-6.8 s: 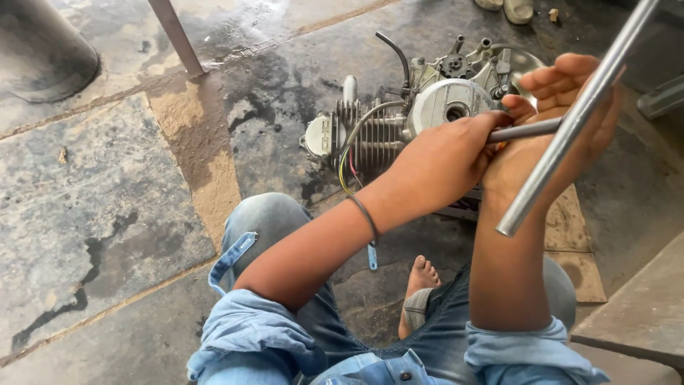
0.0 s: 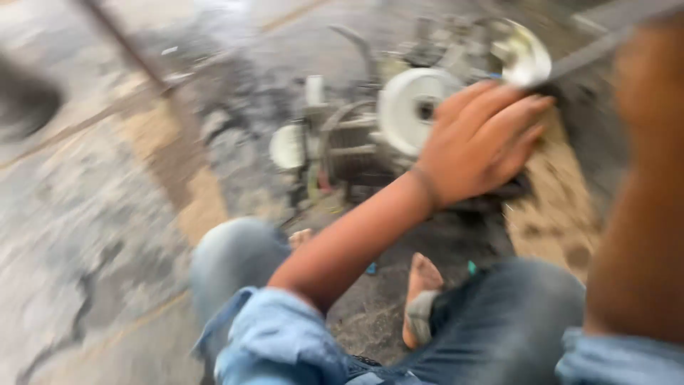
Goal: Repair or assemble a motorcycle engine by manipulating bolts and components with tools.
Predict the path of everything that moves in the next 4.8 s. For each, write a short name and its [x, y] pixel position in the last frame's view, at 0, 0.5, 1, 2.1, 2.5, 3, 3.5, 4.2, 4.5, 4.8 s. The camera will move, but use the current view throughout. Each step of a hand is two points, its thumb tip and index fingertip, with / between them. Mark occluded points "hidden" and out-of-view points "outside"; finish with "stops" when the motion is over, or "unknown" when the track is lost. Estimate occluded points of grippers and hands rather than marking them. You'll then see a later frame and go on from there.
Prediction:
metal T-handle socket wrench: [582, 58] [645, 35] outside outside outside outside outside outside outside outside
left hand: [543, 138]/[548, 112] [629, 101]/[643, 70] [658, 74]/[608, 60] [645, 90]/[665, 51] [616, 110]/[666, 52] [629, 82]/[596, 66] [632, 100]/[646, 73] [645, 111]/[629, 84] [646, 103]/[676, 65] [625, 104]/outside

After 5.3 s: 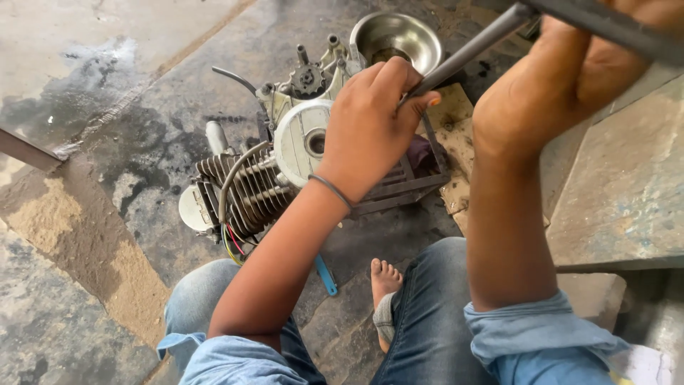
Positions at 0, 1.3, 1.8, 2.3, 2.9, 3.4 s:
metal T-handle socket wrench: [470, 51] [478, 38] [407, 70] [480, 67] [500, 64] [458, 138]
left hand: [435, 96]/[414, 82] [431, 108]/[407, 93] [418, 87]/[390, 84] [441, 106]/[446, 64] [446, 112]/[427, 89] [442, 120]/[442, 90]
right hand: outside/[571, 19] outside [455, 165]/[575, 25] [611, 70]/[532, 35] [640, 9]/[546, 47] [457, 100]/[453, 87]

